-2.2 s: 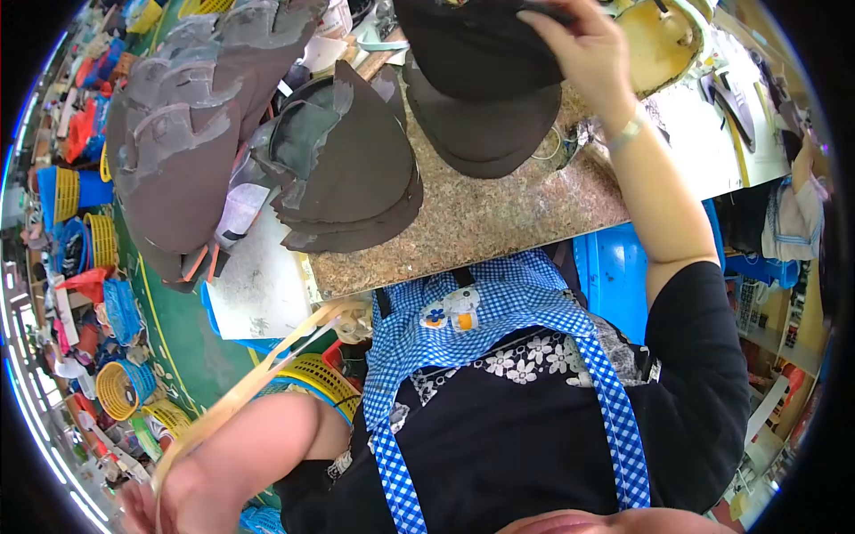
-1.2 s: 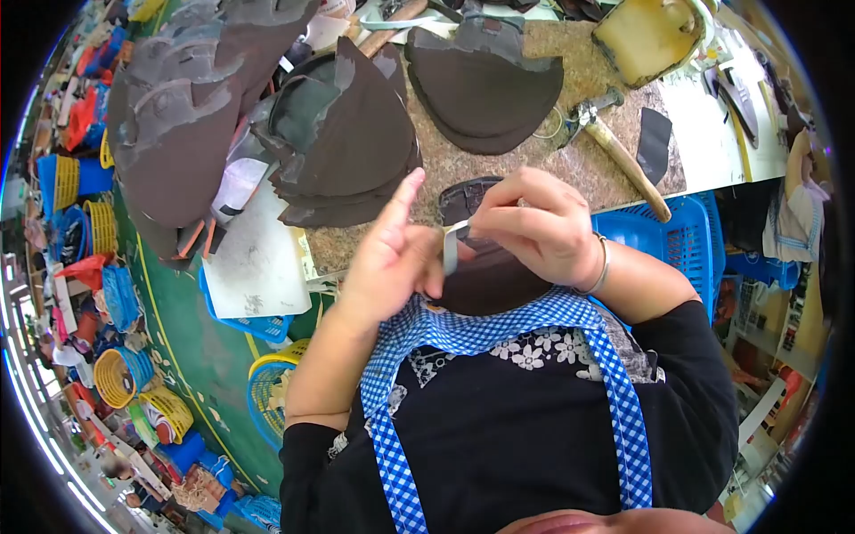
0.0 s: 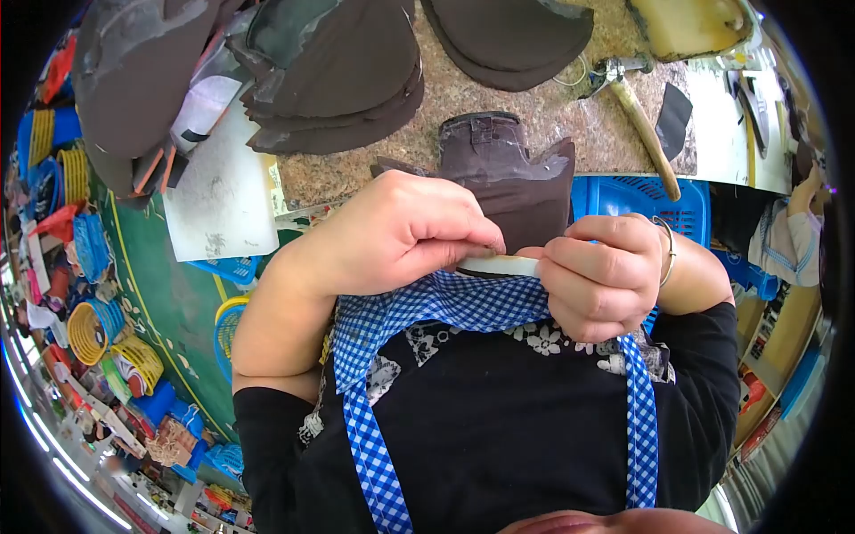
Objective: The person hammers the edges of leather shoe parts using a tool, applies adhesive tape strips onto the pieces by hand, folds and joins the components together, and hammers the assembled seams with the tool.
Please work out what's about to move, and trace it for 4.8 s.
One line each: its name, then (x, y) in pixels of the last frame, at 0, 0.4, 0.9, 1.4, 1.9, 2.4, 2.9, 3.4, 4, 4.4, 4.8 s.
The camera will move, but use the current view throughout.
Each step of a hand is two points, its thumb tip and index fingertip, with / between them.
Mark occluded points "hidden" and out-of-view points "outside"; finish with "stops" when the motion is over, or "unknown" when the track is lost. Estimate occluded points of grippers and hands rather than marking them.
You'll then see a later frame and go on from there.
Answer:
dark brown leather shoe upper: (508, 200) (508, 200) (508, 200) (508, 200) (508, 200) (495, 197) (496, 200) (481, 215) (488, 208) (488, 213) (478, 211)
white adhesive tape strip: (500, 266) (503, 247) (438, 210) (498, 192) (485, 149) (472, 121) (472, 119) (428, 123) (465, 167) (475, 171) (442, 194)
left hand: (472, 252)/(494, 245) (464, 248)/(482, 239) (333, 143)/(307, 108) (450, 225)/(453, 213) (448, 177)/(453, 165) (435, 128)/(421, 148) (445, 137)/(426, 151) (466, 179)/(444, 129) (444, 170)/(452, 159) (454, 181)/(459, 166) (426, 209)/(431, 190)
right hand: (550, 287)/(558, 286) (547, 281)/(550, 272) (523, 267)/(517, 250) (538, 201)/(573, 191) (539, 142)/(557, 137) (512, 118)/(523, 114) (502, 108)/(518, 94) (505, 203)/(498, 186) (519, 180)/(506, 147) (516, 185)/(506, 164) (511, 199)/(496, 146)

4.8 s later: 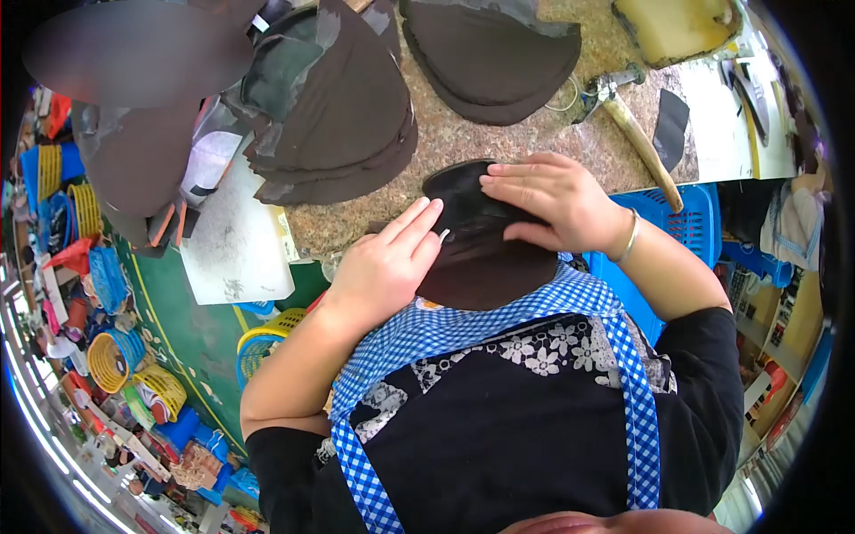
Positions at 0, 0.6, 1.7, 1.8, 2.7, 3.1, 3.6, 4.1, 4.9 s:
dark brown leather shoe upper: (481, 246) (307, 92) stops
dark brown leather shoe upper: (490, 48) (484, 43) (513, 256) (513, 256) (513, 256) (495, 223) (497, 227) (480, 249) (487, 235)
white adhesive tape strip: (444, 235) (144, 196) (459, 227) (460, 215) (464, 157) (461, 145) (463, 142) (425, 175) hidden
left hand: (429, 250)/(433, 233) (198, 150)/(152, 151) (475, 266)/(490, 182) (492, 278)/(480, 169) (448, 183)/(445, 183) (438, 151)/(425, 160) (444, 155)/(434, 161) (461, 211)/(430, 173) (445, 206)/(452, 196)
right hand: (510, 235)/(491, 186) outside (492, 207)/(500, 188) (490, 205)/(503, 201) (515, 132)/(530, 122) (502, 137)/(511, 134) (496, 125)/(507, 104) (515, 251)/(500, 238) (514, 207)/(501, 185)

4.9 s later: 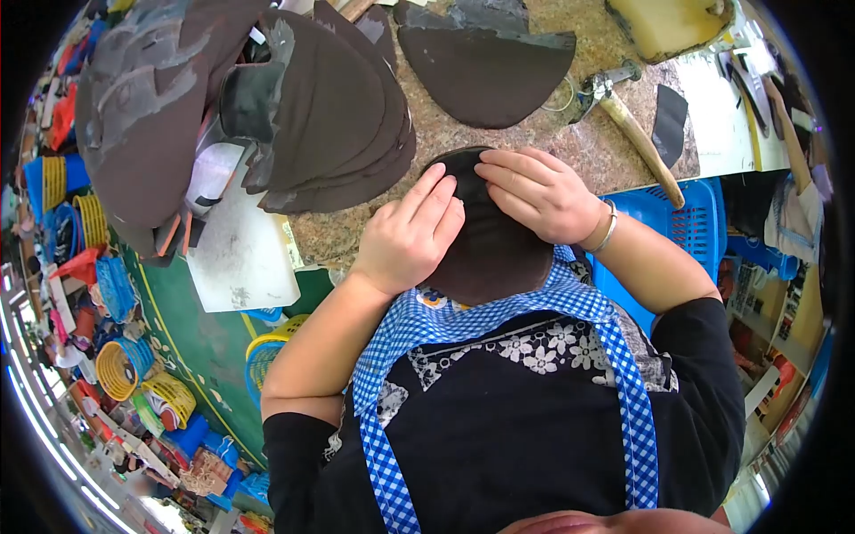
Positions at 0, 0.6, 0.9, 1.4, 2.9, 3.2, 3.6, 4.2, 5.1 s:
dark brown leather shoe upper: (486, 238) (489, 231) (440, 220) (281, 106) stops
dark brown leather shoe upper: (485, 67) (485, 67) (485, 67) (467, 54) (495, 282) (495, 282) (495, 282) (495, 282) (443, 283)
white adhesive tape strip: hidden hidden (326, 199) (96, 413) (475, 249) (459, 246) (436, 250) (459, 186) (448, 240)
left hand: (445, 210)/(451, 200) (437, 236)/(440, 223) (369, 192)/(329, 185) (92, 401)/(72, 374) (464, 252)/(480, 242) (442, 243)/(460, 226) (395, 238)/(409, 221) (413, 206)/(414, 214) (390, 218)/(381, 228)
right hand: (513, 209)/(499, 187) (501, 198)/(503, 163) (461, 139)/(464, 90) (529, 17)/outside (488, 263)/(478, 209) (477, 234)/(476, 208) (482, 263)/(484, 257) (507, 186)/(513, 172) (472, 245)/(474, 229)

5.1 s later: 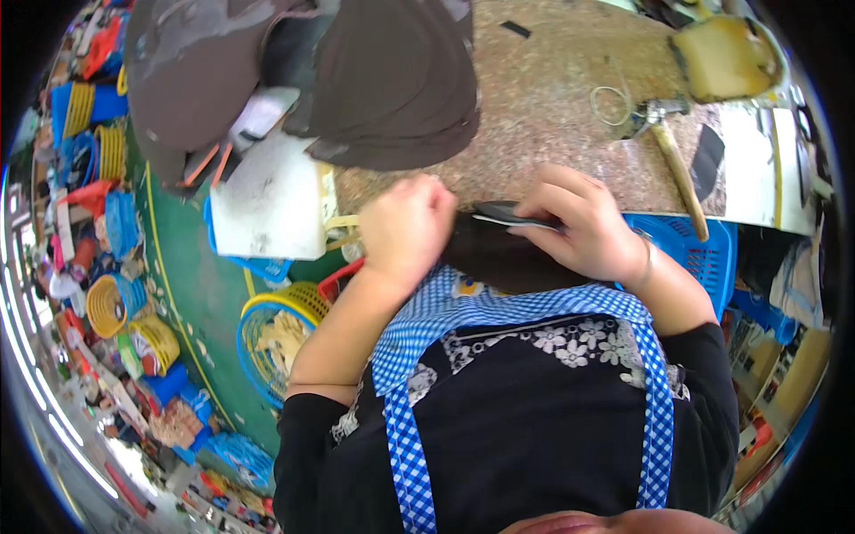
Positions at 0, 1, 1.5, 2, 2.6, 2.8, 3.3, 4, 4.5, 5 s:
dark brown leather shoe upper: (505, 251) (535, 259) (543, 217) (553, 216) (551, 211) (544, 211) (449, 187) (385, 85) (503, 196) (512, 204)
stack of brown leather shoe uppers: (425, 107) (425, 107) (425, 107) (425, 107) (425, 107) (425, 107) (425, 107) (388, 83) (487, 165) (490, 169)
white adhesive tape strip: (497, 220) (513, 165) (519, 141) hidden hidden hidden hidden hidden hidden hidden
thin pen with blue tip: (619, 75) (619, 75) (619, 75) (619, 75) (619, 75) (619, 75) hidden hidden hidden (572, 153)
left hand: (441, 189)/(430, 197) (514, 233)/(503, 201) (508, 118)/(496, 103) (500, 190)/(505, 180) (505, 200)/(506, 188) (501, 202)/(506, 188) (325, 202)/(334, 186) (377, 100)/(351, 82) (445, 175)/(414, 133) (476, 140)/(484, 89)
right hand: (522, 228)/(529, 212) (548, 244)/(540, 236) (541, 207)/(518, 165) (552, 212)/(534, 183) (556, 197)/(552, 175) (543, 221)/(530, 170) (501, 129)/(495, 107) (413, 54)/outside (624, 82)/(626, 65) (551, 145)/(564, 137)

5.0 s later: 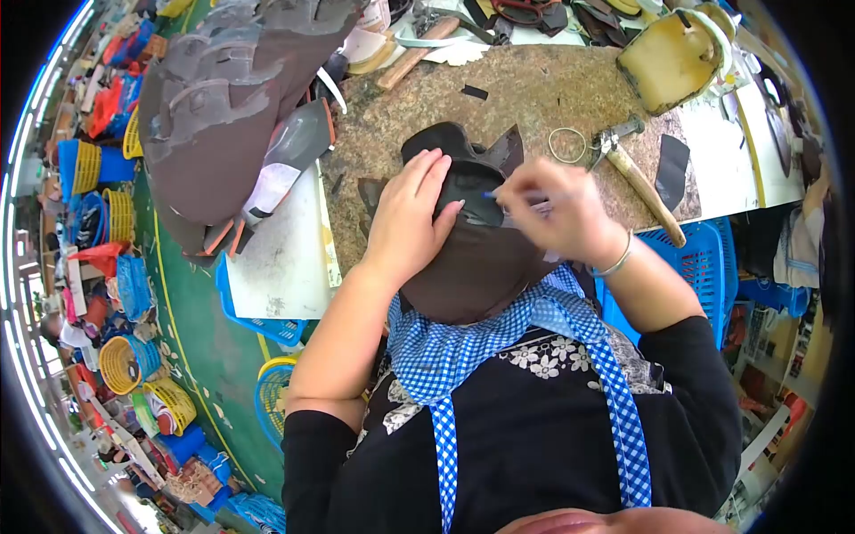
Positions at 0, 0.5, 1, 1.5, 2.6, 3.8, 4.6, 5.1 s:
dark brown leather shoe upper: (468, 254) (463, 250) (457, 256) (459, 276) (476, 273) (468, 284) (468, 275) hidden
stack of brown leather shoe uppers: (465, 224) (467, 226) (461, 229) (469, 241) (481, 244) (479, 249) (464, 246) (463, 143)
thin pen with blue tip: (521, 200) (525, 217) (494, 170) (541, 175) (552, 218) (511, 208) (460, 165) (507, 107)
left hand: (448, 201)/(447, 157) (452, 208)/(446, 157) (446, 205)/(435, 180) (431, 254)/(454, 224) (479, 246)/(467, 206) (469, 284)/(459, 207) (422, 255)/(443, 188) (384, 186)/(389, 140)
right hand: (506, 196)/(515, 187) (507, 209)/(503, 200) (468, 166)/(463, 156) (509, 177)/(501, 172) (525, 216)/(520, 211) (503, 212)/(500, 207) (450, 174)/(450, 173) (575, 75)/(600, 61)

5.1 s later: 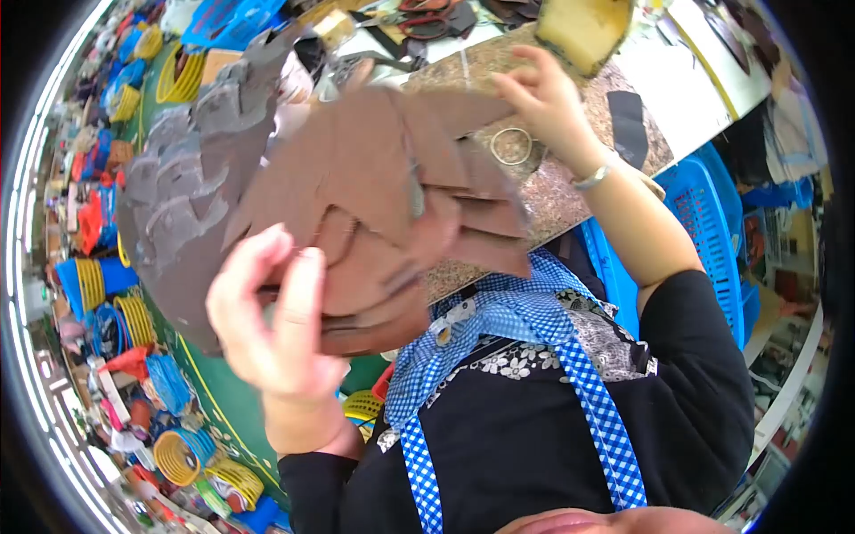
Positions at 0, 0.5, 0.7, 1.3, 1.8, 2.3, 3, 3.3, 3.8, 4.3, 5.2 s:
stack of brown leather shoe uppers: (381, 214) (386, 227) (385, 226) (405, 227) (410, 228) (424, 233) (428, 223) (455, 130) (410, 201) (407, 233) (407, 218)
dark brown leather shoe upper: hidden hidden hidden (410, 104) (487, 99) (550, 91) hidden hidden hidden hidden hidden
dark brown leather shoe upper: hidden hidden hidden hidden hidden hidden (270, 205) (201, 255) (214, 286) (185, 309) (191, 323)
thin pen with blue tip: (439, 134) (464, 72) stops
left hand: (325, 280)/(308, 249) (410, 324)/(397, 324) (391, 317)/(376, 331) (373, 259)/(377, 225) (447, 277)/(440, 255) (417, 283)/(409, 270) (236, 240)/(228, 215) (173, 325)/(167, 302) (188, 335)/(175, 315) (171, 362)/(158, 360) (181, 378)/(167, 375)
right hand: (488, 78)/(512, 49) (413, 274)/(371, 230) (387, 267)/(370, 235) (470, 56)/(467, 51) (542, 72)/(525, 55) (605, 72)/(604, 42) (452, 291)/(443, 262) (463, 166)/(470, 151) (442, 210)/(446, 196) (451, 287)/(413, 281) (451, 276)/(403, 267)

